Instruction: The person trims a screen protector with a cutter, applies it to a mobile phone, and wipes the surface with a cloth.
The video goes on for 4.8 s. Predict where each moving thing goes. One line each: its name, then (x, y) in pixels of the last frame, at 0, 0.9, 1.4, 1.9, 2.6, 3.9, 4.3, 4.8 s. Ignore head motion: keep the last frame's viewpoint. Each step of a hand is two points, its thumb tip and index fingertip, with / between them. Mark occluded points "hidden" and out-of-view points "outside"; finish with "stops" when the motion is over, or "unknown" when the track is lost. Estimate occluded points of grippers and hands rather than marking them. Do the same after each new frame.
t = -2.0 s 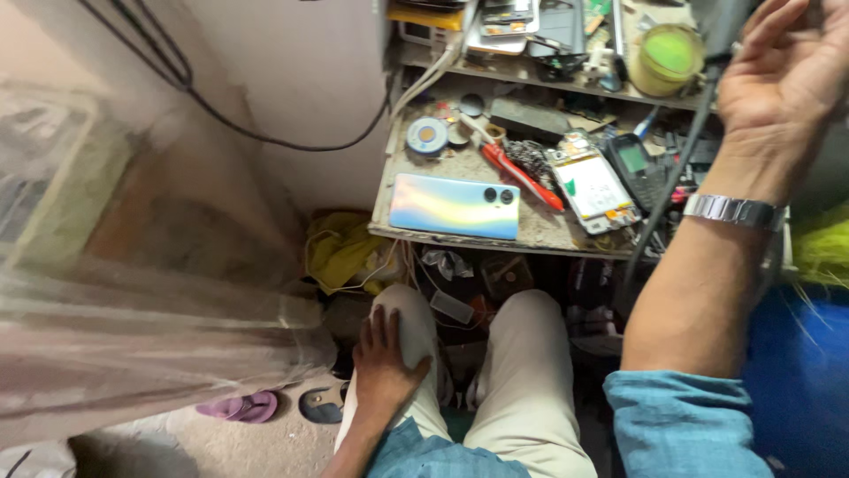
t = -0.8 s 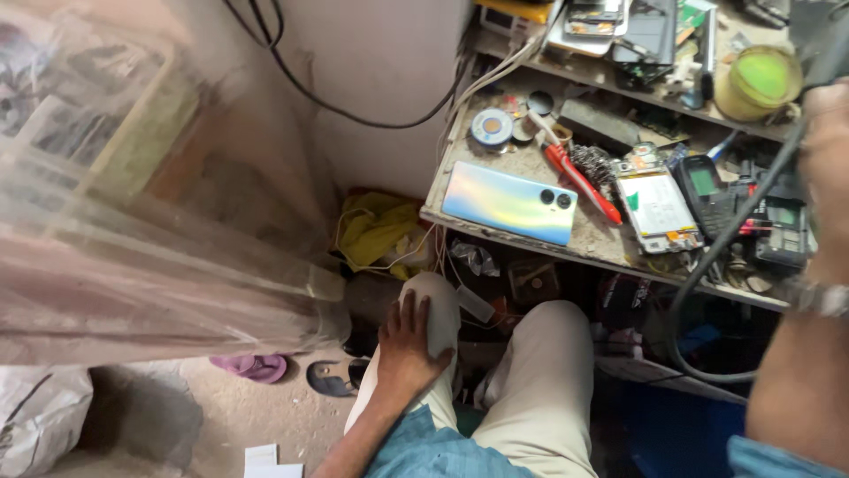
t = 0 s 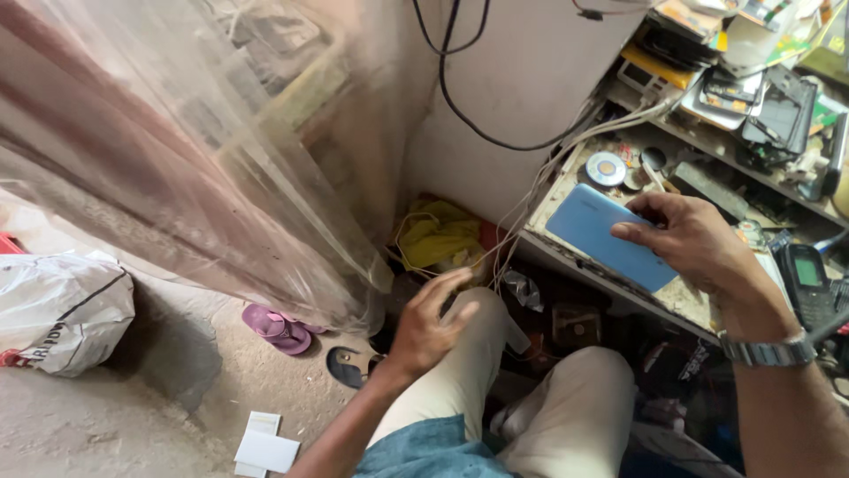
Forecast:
iridescent blue smartphone: (613, 238) (483, 339) (457, 388) (447, 405) (455, 405) (466, 394) (471, 393) (473, 395)
orange utility cutter: (665, 225) (665, 225) (665, 225) (665, 225) (663, 222) (644, 315) (556, 393) (553, 408)
left hand: (475, 308)/(465, 274) (482, 328)/(460, 283) (481, 388)/(440, 312) (476, 410)/(445, 349) (482, 411)/(449, 348) (494, 410)/(455, 344) (497, 413)/(461, 351) (496, 414)/(461, 355)
right hand: (615, 231)/(625, 217) (498, 346)/(503, 331) (460, 396)/(472, 391) (453, 425)/(468, 421) (663, 253)/(680, 245) (620, 338)/(619, 330) (516, 381)/(515, 365) (513, 392)/(511, 377)

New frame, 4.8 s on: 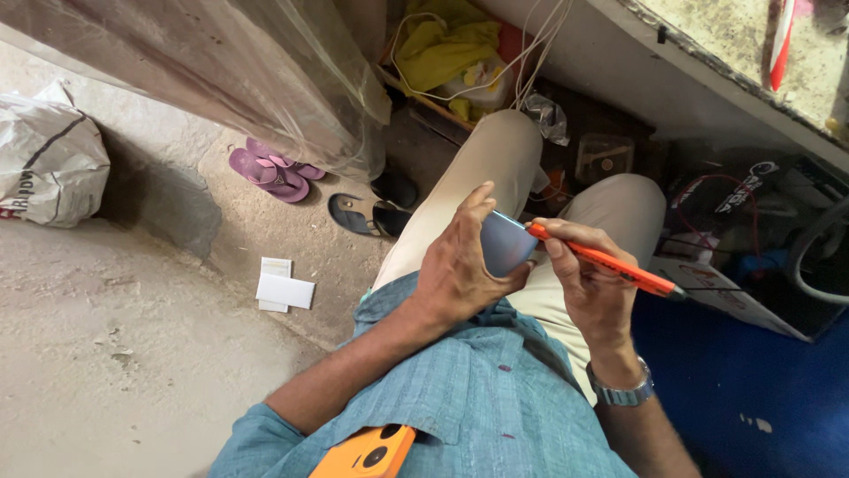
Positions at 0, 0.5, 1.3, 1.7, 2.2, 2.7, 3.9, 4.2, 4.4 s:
iridescent blue smartphone: (501, 250) (508, 251) (508, 257) (511, 261) (492, 232) (480, 221) (516, 266) (519, 273) (521, 274)
orange utility cutter: (604, 260) (609, 269) (620, 254) (593, 268) hidden hidden (619, 261) (635, 269) (625, 275)
left hand: (527, 269)/(487, 204) (531, 271)/(491, 208) (531, 279)/(499, 209) (511, 279)/(504, 217) (481, 237)/(485, 213) (500, 248)/(477, 210) (534, 294)/(510, 223) (534, 302)/(515, 227) (534, 304)/(519, 232)
right hand: (552, 244)/(551, 227) (548, 253)/(549, 240) (559, 248)/(555, 233) (541, 258)/(547, 245) unknown

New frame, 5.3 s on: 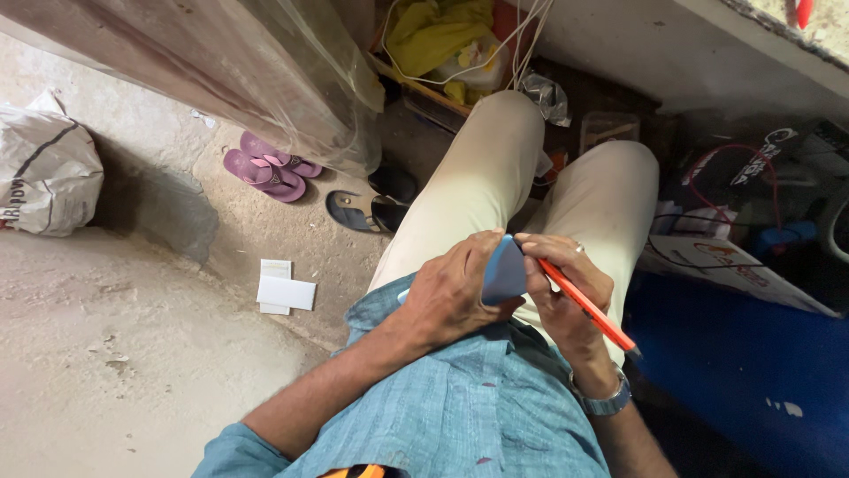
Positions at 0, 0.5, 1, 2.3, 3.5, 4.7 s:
orange utility cutter: (584, 303) (594, 281) (591, 280) (582, 311) (587, 304) (612, 284)
left hand: (515, 304)/(501, 233) (512, 303)/(503, 236) (512, 303)/(502, 238) (513, 308)/(499, 242) (512, 309)/(499, 241) (521, 285)/(487, 210)
right hand: (528, 257)/(529, 246) (535, 253)/(530, 239) (532, 254)/(528, 242) (526, 264)/(528, 254) (527, 262)/(529, 249) (555, 250)/(552, 234)

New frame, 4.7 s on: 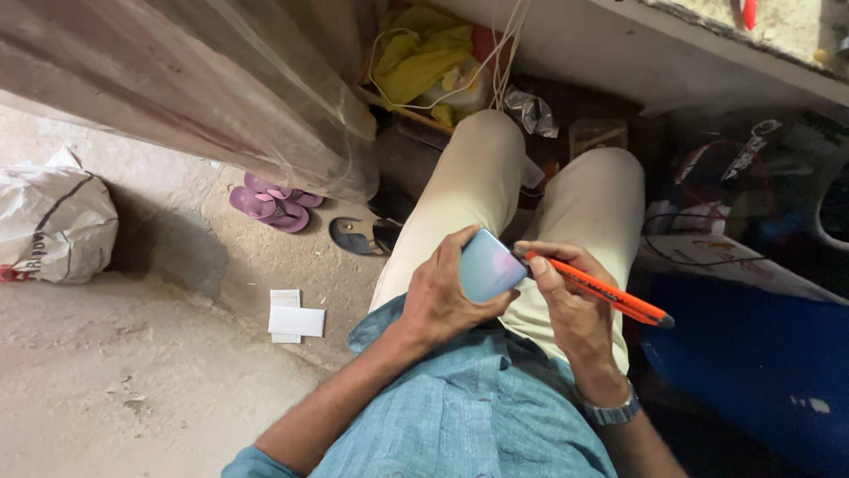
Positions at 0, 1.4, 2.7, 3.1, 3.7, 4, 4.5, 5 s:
iridescent blue smartphone: (486, 270) (480, 269) (473, 268) (452, 290) (452, 290) (452, 290) (452, 290) (475, 280)
orange utility cutter: (597, 287) (586, 301) hidden hidden hidden (745, 1) stops
small thin metal blade: hidden hidden outside outside outside (129, 202) (469, 295) (541, 254)
left hand: (512, 295)/(472, 225) (509, 289)/(465, 226) (492, 288)/(453, 228) (391, 227)/(348, 200) outside outside (462, 286)/(459, 283) (491, 306)/(488, 242)

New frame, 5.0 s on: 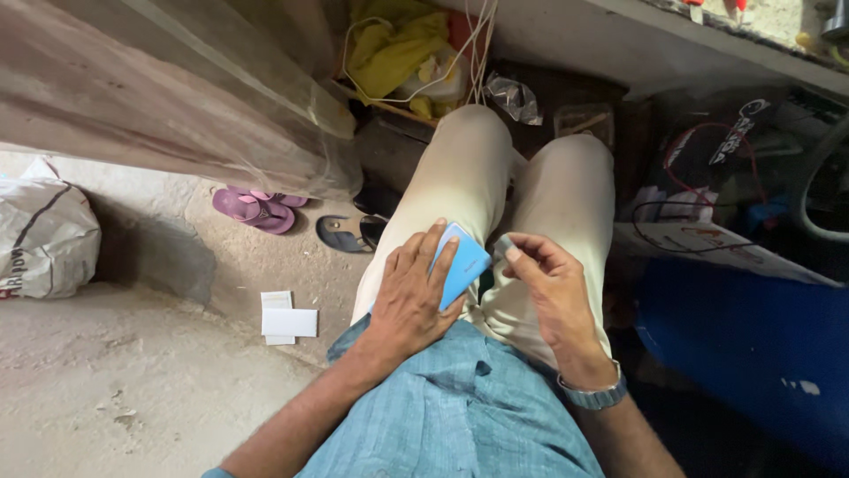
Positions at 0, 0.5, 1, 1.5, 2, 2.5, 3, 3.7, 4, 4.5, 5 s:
small thin metal blade: (504, 246) (492, 240) (486, 240) (490, 236) (512, 228) (519, 228) (494, 237) (487, 239) stops
left hand: (464, 298)/(455, 235) (468, 289)/(476, 246) stops
right hand: (512, 253)/(506, 238) (501, 249)/(499, 238) (495, 250)/(497, 241) (498, 247)/(498, 237) (521, 261)/(513, 225) (515, 242)/(510, 222) (499, 246)/(502, 232) stops

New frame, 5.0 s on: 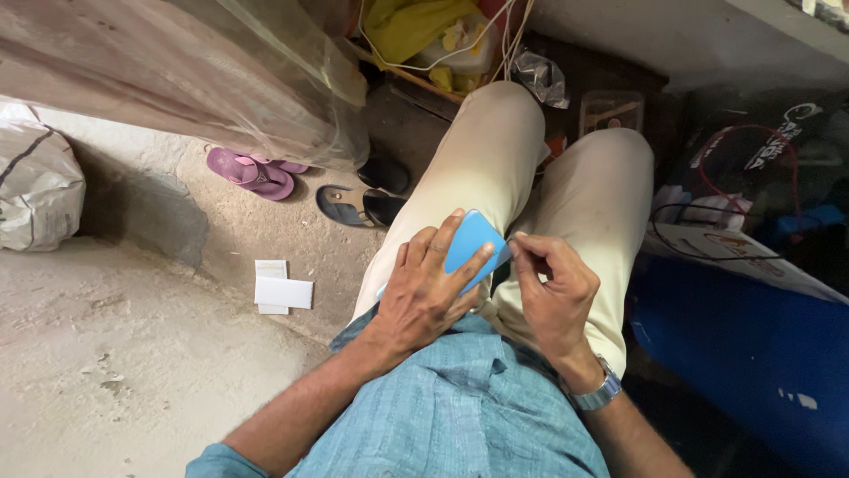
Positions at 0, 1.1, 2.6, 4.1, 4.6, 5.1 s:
small thin metal blade: (511, 244) (509, 236) (499, 225) stops
left hand: (476, 288)/(492, 247) (478, 286)/(490, 241) (476, 287)/(490, 240) (488, 280)/(450, 218) stops
right hand: (513, 245)/(521, 236) (517, 236)/(522, 222) (505, 230)/(511, 218) (506, 240)/(512, 231) (503, 239)/(510, 235) (504, 235)/(509, 227)

